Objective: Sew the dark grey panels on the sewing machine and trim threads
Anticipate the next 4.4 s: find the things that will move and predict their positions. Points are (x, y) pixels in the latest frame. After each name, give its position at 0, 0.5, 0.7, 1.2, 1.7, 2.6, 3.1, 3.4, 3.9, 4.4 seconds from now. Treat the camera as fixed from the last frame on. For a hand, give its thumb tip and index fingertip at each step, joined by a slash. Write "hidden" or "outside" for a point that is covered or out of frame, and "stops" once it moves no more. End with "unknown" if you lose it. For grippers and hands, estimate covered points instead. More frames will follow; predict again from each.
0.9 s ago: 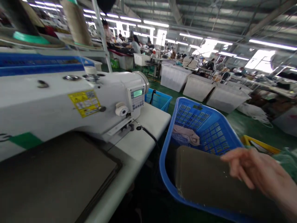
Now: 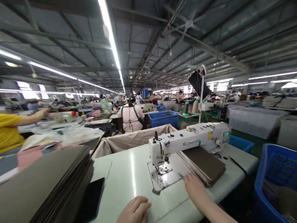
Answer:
single dark grey fabric panel: (205, 161) (205, 161) (205, 161) (205, 161) (204, 160) (195, 217) outside outside (161, 221) (161, 216)
pink thread snips: (183, 177) (183, 177) (187, 181) (186, 187) hidden hidden (171, 197) (169, 192) (170, 194) (170, 194)
left hand: (144, 213)/(152, 206) (113, 205)/(108, 194) (111, 206)/(107, 193) (133, 201)/(133, 189) (132, 199)/(133, 188) (169, 200)/(170, 181) outside/(159, 204) (162, 219)/(161, 194) (166, 197)/(164, 180) (166, 198)/(162, 177)
right hand: (189, 181)/(186, 182) (186, 181)/(185, 180) (184, 185)/(185, 179) (189, 187)/(186, 189) (223, 180)/(207, 164) outside (173, 198)/(166, 190) (169, 185)/(164, 177) stops

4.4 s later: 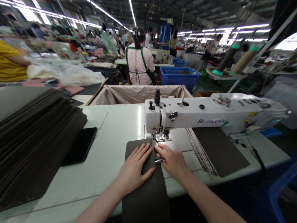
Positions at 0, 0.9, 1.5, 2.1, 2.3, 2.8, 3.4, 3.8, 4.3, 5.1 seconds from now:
single dark grey fabric panel: (145, 180) (145, 177) (145, 179) (145, 176) (143, 171) (142, 158) (140, 140) (140, 131) (139, 124) (139, 123)
left hand: (153, 168)/(154, 148) (153, 169)/(155, 148) (154, 168)/(155, 147) (151, 162)/(155, 148) (149, 162)/(154, 149) (149, 161)/(153, 149) (148, 160)/(153, 148) (149, 160)/(152, 147) (149, 157)/(150, 143) unknown

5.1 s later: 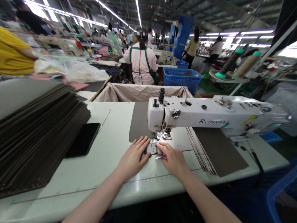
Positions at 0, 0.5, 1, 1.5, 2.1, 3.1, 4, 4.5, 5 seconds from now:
single dark grey fabric panel: (142, 121) (142, 121) (142, 121) (134, 134) (123, 190) (139, 189) (140, 183) (139, 187) (134, 180)
pink thread snips: (161, 157) (162, 158) (163, 157) (163, 157) (200, 192) (194, 196) (188, 200) (184, 190) (179, 198)
right hand: (161, 153)/(157, 145) (161, 153)/(157, 145) (162, 154)/(157, 145) (162, 155)/(157, 146) (194, 194)/(195, 199) (192, 201)/(193, 199) (187, 204)/(189, 204) (184, 193)/(186, 198) (177, 195)/(169, 180)

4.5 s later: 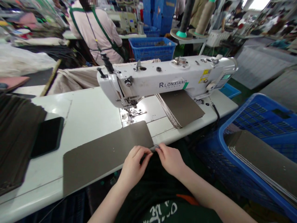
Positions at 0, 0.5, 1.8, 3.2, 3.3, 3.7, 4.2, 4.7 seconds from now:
single dark grey fabric panel: (110, 155) (110, 154) hidden (110, 166) (115, 172) (116, 164) (111, 172) (92, 211)
pink thread snips: (158, 147) (153, 153) (153, 141) (138, 159) (137, 159) (145, 151) (145, 166) (129, 171)
left hand: (150, 156)/(151, 157) (74, 191)/(82, 173) unknown
right hand: (158, 149)/(160, 152) (151, 152)/(143, 144) (148, 143)/(142, 133) (127, 167)/(130, 166) (127, 168)/(129, 169) (136, 159)/(135, 155) (134, 175)/(135, 173) (115, 180)/(109, 170)

